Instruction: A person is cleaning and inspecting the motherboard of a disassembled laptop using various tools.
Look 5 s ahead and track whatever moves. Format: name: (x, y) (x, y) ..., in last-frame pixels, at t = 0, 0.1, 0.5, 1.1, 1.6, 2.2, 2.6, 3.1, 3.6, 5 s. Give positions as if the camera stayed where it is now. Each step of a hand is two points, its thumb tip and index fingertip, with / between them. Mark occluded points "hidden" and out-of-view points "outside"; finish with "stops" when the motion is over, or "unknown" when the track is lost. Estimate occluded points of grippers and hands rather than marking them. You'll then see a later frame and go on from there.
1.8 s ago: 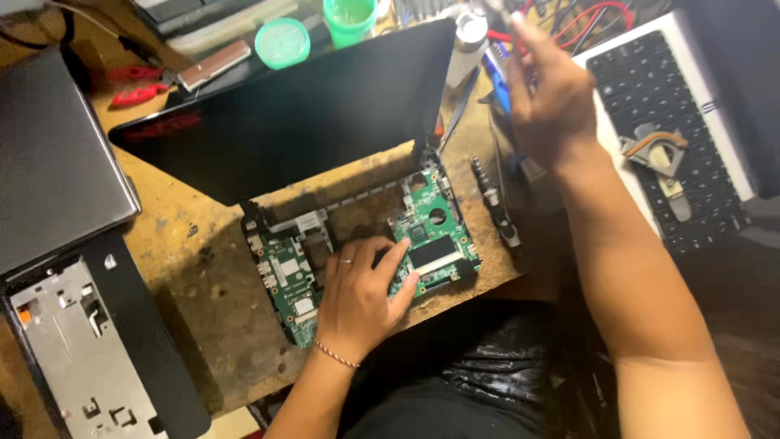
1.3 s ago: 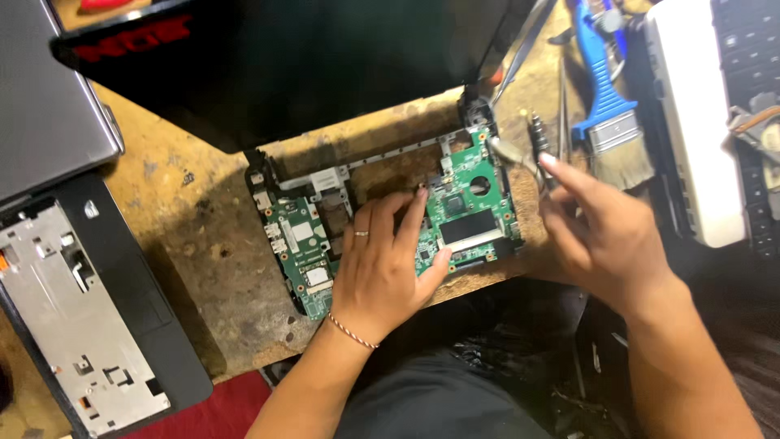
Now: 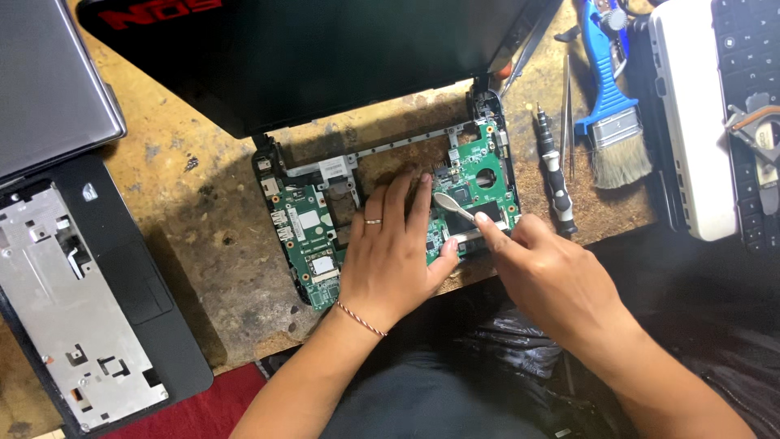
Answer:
white toothbrush: (475, 221) (485, 225) (476, 217) (479, 226) (518, 187) (552, 175) (534, 168) stops
metal tweezers: (567, 117) (567, 117) (567, 117) (567, 117) (567, 117) (567, 117) (570, 118) (625, 111) (539, 236) (502, 249)
left hand: (454, 244)/(426, 178) (453, 243)/(426, 177) (454, 244)/(426, 179) (456, 243)/(426, 181) (453, 244)/(424, 181) (468, 263)/(428, 205) (462, 267)/(424, 214) (453, 239)/(426, 206) (452, 236)/(426, 203) (444, 239)/(449, 211)
right hand: (512, 261)/(482, 220) (518, 263)/(491, 222) (509, 248)/(479, 216) (507, 256)/(486, 226) (540, 214)/(528, 184) (541, 200)/(552, 165) (570, 157)/(577, 138) (654, 81)/(663, 89) (495, 227)/(528, 229) (466, 220)/(482, 240)

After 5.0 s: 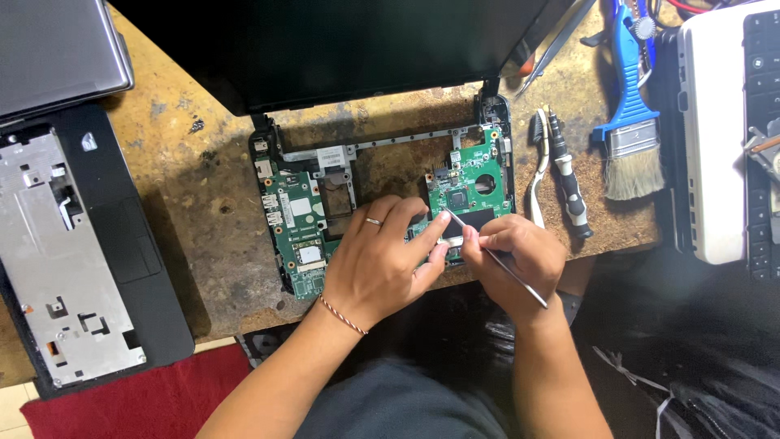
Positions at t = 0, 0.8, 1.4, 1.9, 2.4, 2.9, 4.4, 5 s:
metal tweezers: (497, 260) (497, 262) (483, 267) (569, 242) (492, 256) (491, 262) (539, 269) (599, 113)
left hand: (437, 243)/(446, 215) (429, 235)/(429, 199) (431, 236)/(433, 211) (429, 236)/(433, 198) (432, 236)/(427, 190) (431, 236)/(427, 189) (431, 236)/(428, 188) (434, 239)/(431, 206)
right hand: (463, 227)/(477, 248) (451, 224)/(466, 237) (446, 226)/(454, 242) (520, 213)/(561, 191) (443, 220)/(467, 233) (450, 221)/(467, 241) (498, 220)/(516, 240) (595, 137)/(616, 136)

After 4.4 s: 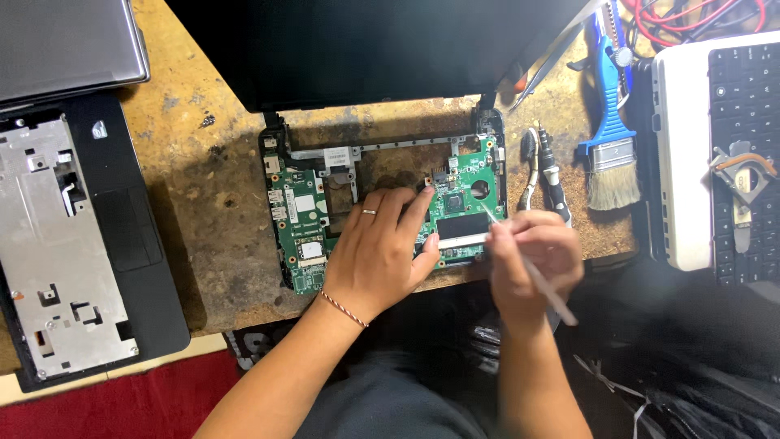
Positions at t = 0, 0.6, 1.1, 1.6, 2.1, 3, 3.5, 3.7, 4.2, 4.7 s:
white toothbrush: (531, 185) (531, 185) (535, 192) (472, 232) (472, 231) (489, 245) (612, 200) (592, 168) (572, 163) (572, 163)
metal tweezers: (531, 268) (584, 130) (563, 169) stops
left hand: (430, 235)/(429, 190) (433, 238)/(431, 207) (433, 238)/(428, 200) (435, 238)/(424, 190) (435, 238)/(424, 189) (435, 238)/(426, 190) (430, 245)/(438, 206) (439, 254)/(444, 236) (447, 256)/(445, 247) (449, 253)/(446, 246)
right hand: (494, 221)/(510, 240) (581, 151)/(599, 152) (522, 217)/(538, 208) (495, 276)/(488, 235) (505, 276)/(484, 229) (529, 298)/(505, 247) (608, 229)/(610, 216) (587, 186)/(596, 163) (573, 224)/(574, 222) (604, 150)/(621, 92)

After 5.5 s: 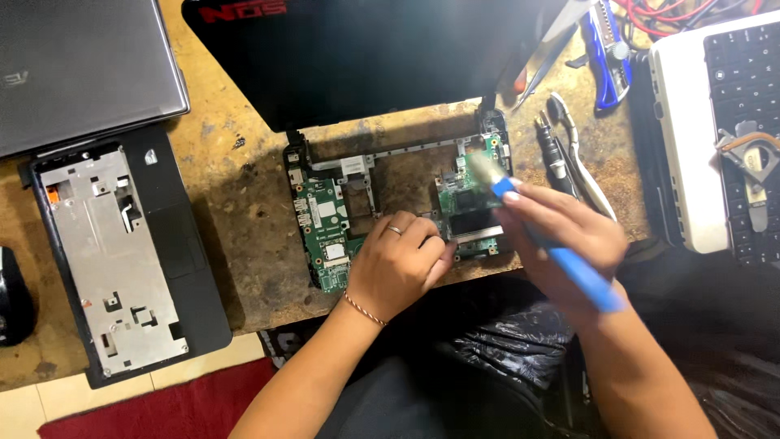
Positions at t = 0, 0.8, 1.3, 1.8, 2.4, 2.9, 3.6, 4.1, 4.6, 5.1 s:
blue-handled paintbrush: (542, 232) (534, 215) (541, 212) (550, 208) (525, 191) (545, 152) (543, 148) (506, 166) (590, 144) (633, 116)
left hand: (448, 242)/(428, 254) (444, 241)/(428, 252) (445, 243)/(427, 251) (445, 242)/(427, 249) (446, 241)/(429, 250) (448, 245)/(429, 250) (446, 243)/(429, 249) (450, 240)/(438, 239) (449, 242)/(440, 242) (448, 246)/(444, 236)
right hand: (501, 212)/(498, 206) (484, 201)/(485, 198) (482, 204)/(492, 199) (495, 209)/(503, 206) (514, 183)/(514, 175) (502, 146)/(508, 144) (502, 144)/(508, 148) (481, 166)/(481, 173) (557, 154)/(596, 180) (609, 133)/(653, 57)

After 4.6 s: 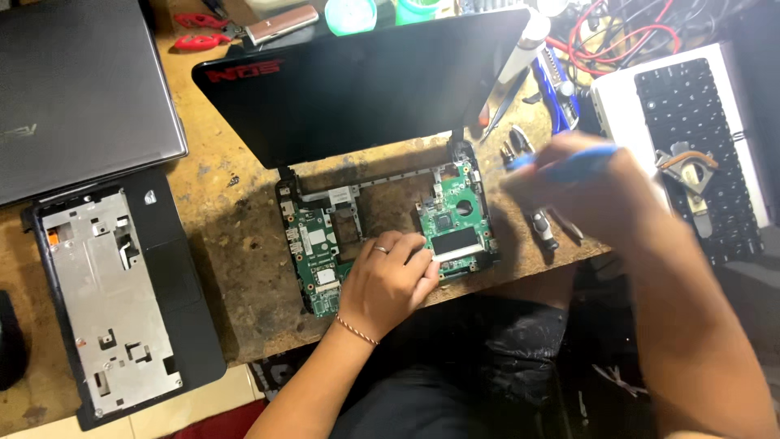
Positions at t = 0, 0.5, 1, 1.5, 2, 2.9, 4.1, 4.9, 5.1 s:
metal tweezers: (531, 179) (531, 179) (531, 179) (544, 179) (519, 174) (526, 201) (524, 214) (485, 222) (477, 239)
blue-handled paintbrush: (548, 167) (583, 144) (586, 149) stops
left hand: (433, 261)/(425, 261) (433, 265)/(428, 256) (432, 265)/(432, 250) (436, 266)/(436, 251) (402, 270)/(407, 263) (517, 196)/(515, 168) (440, 259)/(442, 242) (437, 257)/(415, 203) (437, 256)/(419, 202)
right hand: (522, 177)/(557, 198) (568, 159)/(594, 94) (549, 186)/(552, 180) (535, 184)/(538, 170) (511, 181)/(525, 186) (525, 204)/(522, 201) (509, 220)/(532, 212) (472, 228)/(478, 217) (449, 228)/(471, 234)

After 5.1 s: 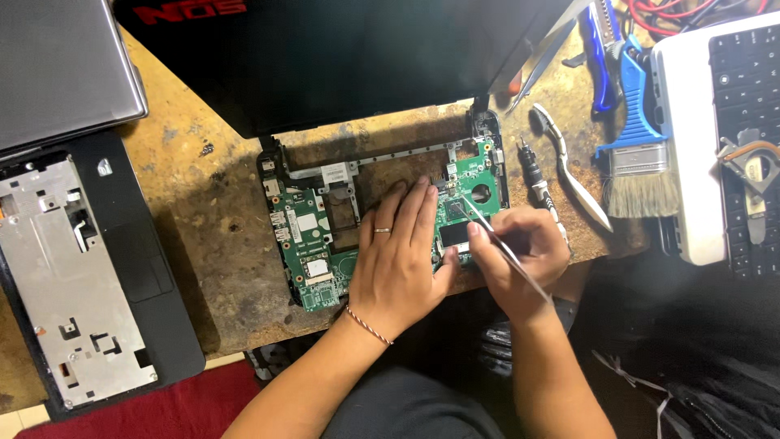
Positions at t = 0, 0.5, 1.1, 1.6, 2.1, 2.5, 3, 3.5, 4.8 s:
metal tweezers: (506, 249) (489, 254) stops
right hand: (466, 221)/(492, 229) (459, 221)/(469, 234) stops

